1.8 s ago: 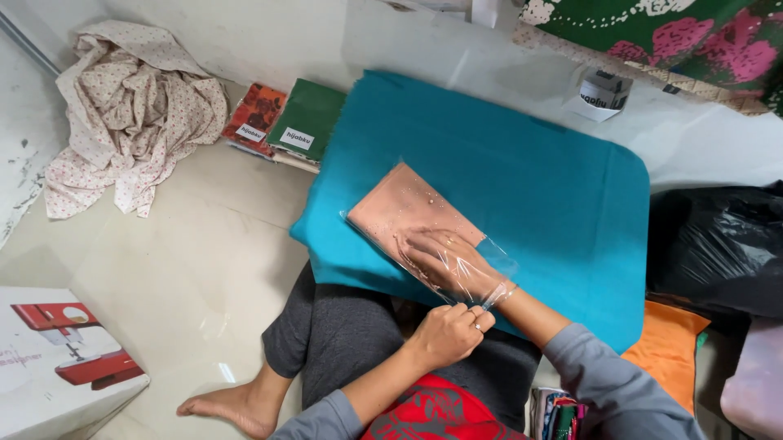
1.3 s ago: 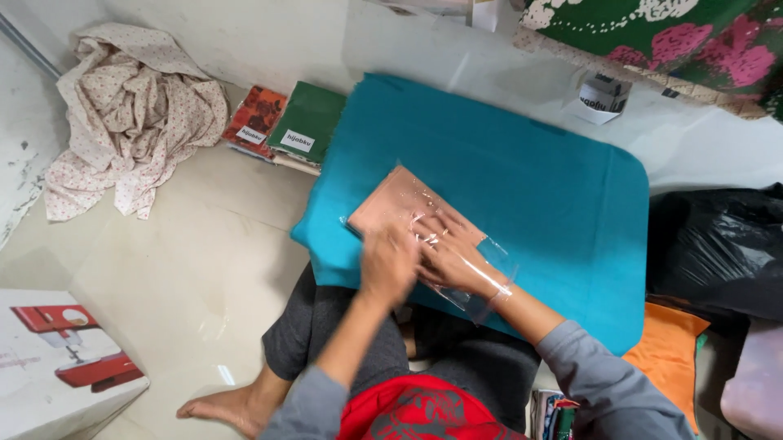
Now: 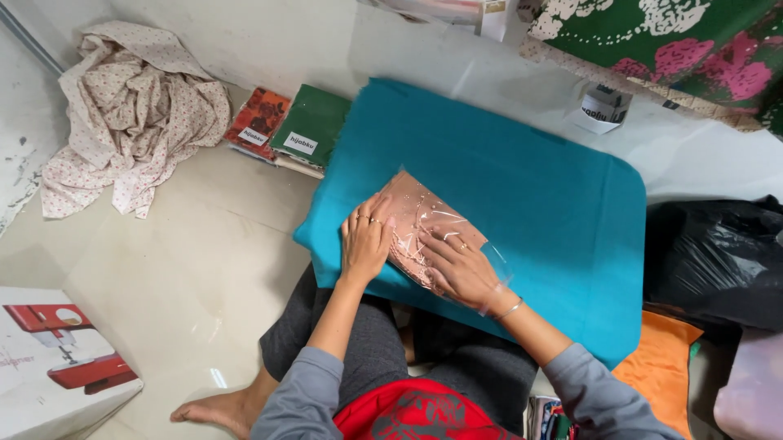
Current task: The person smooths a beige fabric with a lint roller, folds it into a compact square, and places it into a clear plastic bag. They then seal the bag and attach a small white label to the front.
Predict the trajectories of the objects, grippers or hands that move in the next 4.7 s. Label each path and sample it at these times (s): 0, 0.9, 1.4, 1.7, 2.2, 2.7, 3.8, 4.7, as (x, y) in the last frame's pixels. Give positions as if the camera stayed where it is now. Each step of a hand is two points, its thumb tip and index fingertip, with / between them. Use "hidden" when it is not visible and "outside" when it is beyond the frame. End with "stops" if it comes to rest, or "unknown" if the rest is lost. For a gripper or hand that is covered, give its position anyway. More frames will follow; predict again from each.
left hand: (393, 221)/(392, 197) (398, 222)/(390, 197) (399, 224)/(389, 198) (400, 224)/(390, 198) (400, 225)/(390, 198) (412, 227)/(395, 194) (432, 330)/(424, 336) (482, 317)/(450, 313)
right hand: (428, 269)/(417, 244) (432, 268)/(426, 237) (411, 260)/(408, 233) (427, 267)/(418, 237) (422, 271)/(410, 239) (461, 311)/(448, 284) (466, 310)/(465, 293) (453, 292)/(441, 287)

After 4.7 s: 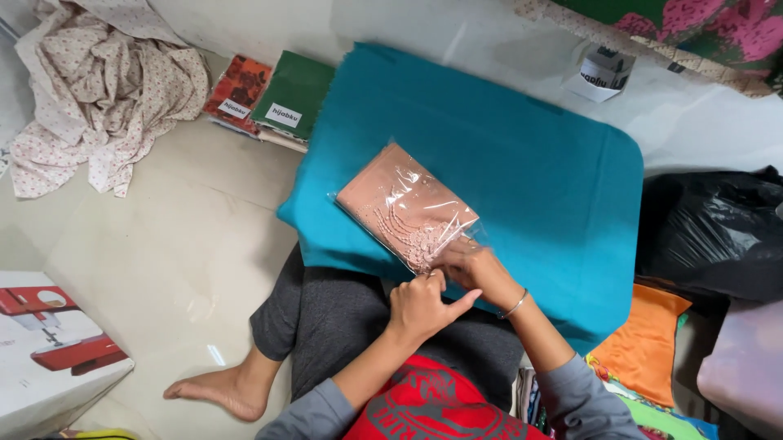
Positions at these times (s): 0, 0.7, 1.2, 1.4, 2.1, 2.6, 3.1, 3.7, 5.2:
folded beige fabric: (405, 208) (403, 209) (404, 208) (402, 207) (404, 209) (402, 210) (404, 212) (403, 212) (387, 194)
left hand: (473, 294)/(441, 291) (469, 286)/(457, 290) (467, 296)/(457, 298) (466, 297)/(456, 299) (469, 304)/(458, 303) (470, 306)/(461, 304) (470, 305)/(460, 306) (470, 307)/(460, 308) (471, 279)/(465, 278)
right hand: (444, 269)/(432, 265) (426, 241)/(422, 224) (420, 272)/(410, 263) (413, 268)/(404, 256) (422, 267)/(405, 241) (431, 275)/(418, 267) (436, 277)/(436, 270) (412, 262)/(417, 258) (384, 222)/(378, 195)

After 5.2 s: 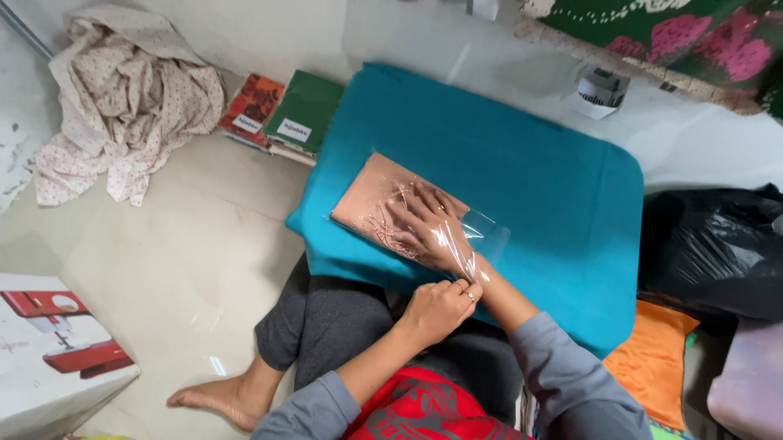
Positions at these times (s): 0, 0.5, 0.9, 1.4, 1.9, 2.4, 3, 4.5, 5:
folded beige fabric: (398, 209) (399, 201) (400, 202) (400, 201) (414, 202) (422, 200) (422, 201) (421, 203) (422, 216)
small white hijabku label: hidden hidden hidden hidden hidden hidden hidden (602, 134) (528, 269)
left hand: (477, 294)/(471, 293) (370, 192)/(350, 171) (384, 184)/(381, 157) (393, 189)/(386, 165) (416, 184)/(406, 170) (449, 216)/(435, 168) (451, 215)/(436, 168) (450, 214)/(433, 172) (483, 272)/(501, 245)
right hand: (394, 236)/(388, 209) (401, 244)/(392, 225) (417, 252)/(402, 227) (427, 247)/(416, 222) (434, 248)/(418, 217) (608, 134)/(603, 125) (585, 99)/(596, 85) (604, 142)/(625, 110) (535, 279)/(538, 259)

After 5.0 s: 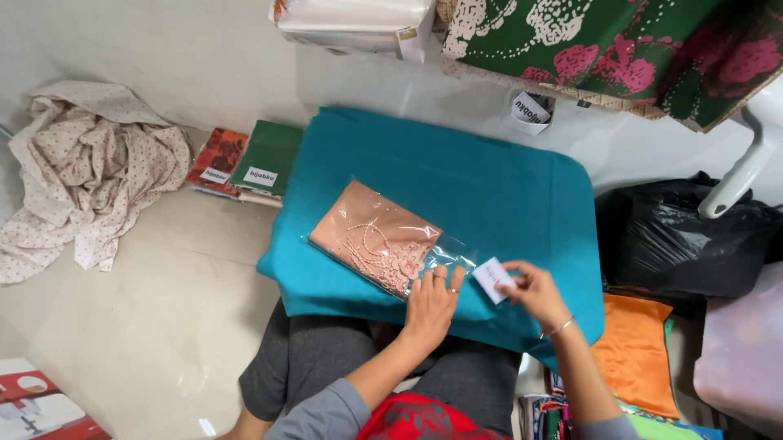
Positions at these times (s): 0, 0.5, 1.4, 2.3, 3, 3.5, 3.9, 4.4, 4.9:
clear plastic bag: (390, 244) (395, 249) (392, 255) (394, 256) (394, 260) (395, 259) (391, 257) (396, 259) (407, 243)
small white hijabku label: (494, 280) (428, 261) (390, 246) (387, 241) (388, 235) (388, 231) (388, 229) (387, 238) (386, 247)
left hand: (450, 290)/(460, 262) (455, 295)/(464, 286) (460, 313)/(469, 297) (458, 302)/(459, 292) (429, 261)/(431, 243) (417, 237)/(420, 225) (416, 247)/(421, 228) (431, 273)/(426, 222) (439, 246)/(432, 227)
right hand: (500, 289)/(501, 269) (438, 269)/(435, 262) (408, 267)/(399, 249) (424, 264)/(414, 248) (484, 263)/(462, 257) (440, 284)/(434, 273) (423, 277)/(426, 279) (446, 292)/(447, 292) (509, 291)/(505, 267)

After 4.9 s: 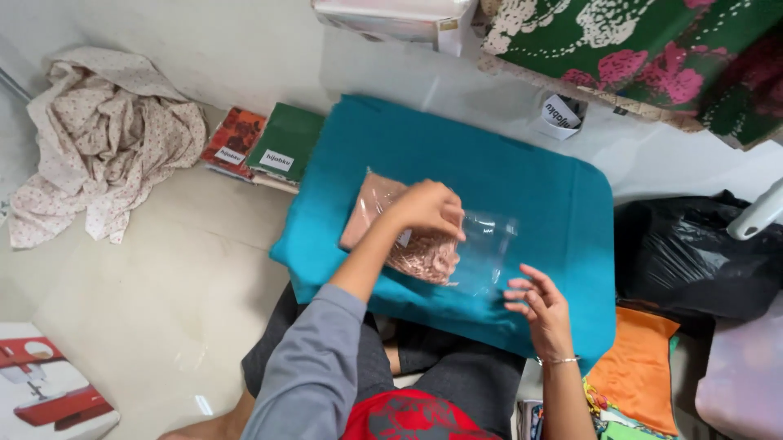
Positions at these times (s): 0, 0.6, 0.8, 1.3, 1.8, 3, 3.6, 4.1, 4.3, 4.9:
clear plastic bag: (426, 235) (490, 191) (489, 188) (461, 237) (469, 234) (430, 258) (431, 255) (429, 257) stops
folded beige fabric: (401, 230) (473, 209) (475, 207) (461, 219) (458, 238) (415, 253) (416, 248) (415, 252) stops
small white hijabku label: (404, 237) (449, 221) (453, 218) hidden hidden (423, 252) (427, 242) (422, 247) (416, 248) (387, 237)
left hand: (459, 240)/(453, 221) (478, 175)/(470, 159) (464, 149)/(469, 153) (430, 270)/(433, 264) (473, 187)/(479, 186) (489, 296)/(490, 293) (510, 296)/(506, 286) (516, 313)/(516, 300) (516, 313)/(518, 300) (510, 313)/(510, 313)
right hand: (526, 292)/(523, 267) (521, 211)/(530, 215) (525, 196)/(530, 192) (496, 278)/(493, 275) (492, 276)/(478, 272) (528, 304)/(526, 284) (499, 292)/(501, 293) (456, 264)/(441, 248) (450, 264)/(432, 250) (420, 250)/(400, 237)

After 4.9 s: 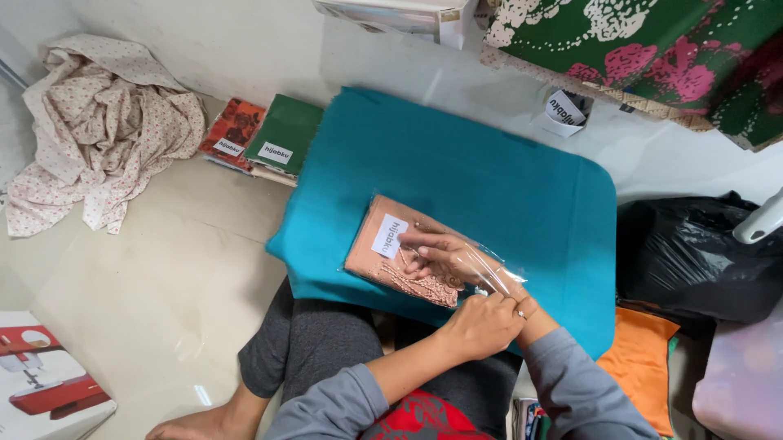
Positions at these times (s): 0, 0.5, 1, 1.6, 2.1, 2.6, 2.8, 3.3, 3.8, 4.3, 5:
clear plastic bag: (427, 257) (428, 255) (434, 258) (434, 258) (440, 261) (435, 259) (427, 261) (528, 177) (442, 258) (439, 256) (436, 254)
folded beige fabric: (410, 249) (410, 249) (418, 251) (418, 250) (422, 252) (416, 251) (410, 252) (515, 176) (446, 238) (440, 237) (437, 236)
left hand: (512, 315)/(513, 315) (481, 294)/(475, 300) (381, 244)/(374, 227) (381, 243)/(375, 225) (382, 244)/(384, 226) (463, 246)/(464, 220) (470, 258)/(466, 236) (501, 172)/(499, 148) (409, 296)/(412, 285) (410, 307)/(415, 286) (414, 305)/(417, 287)
right hand: (423, 250)/(402, 236) (421, 249)/(402, 232) (422, 249)/(405, 230) (419, 251)/(402, 237) (429, 258)/(410, 236) (527, 267)/(504, 261) (551, 279)/(519, 274) (544, 201)/(544, 183) (493, 298)/(474, 278) (407, 246)/(416, 208) (401, 231)/(413, 195)

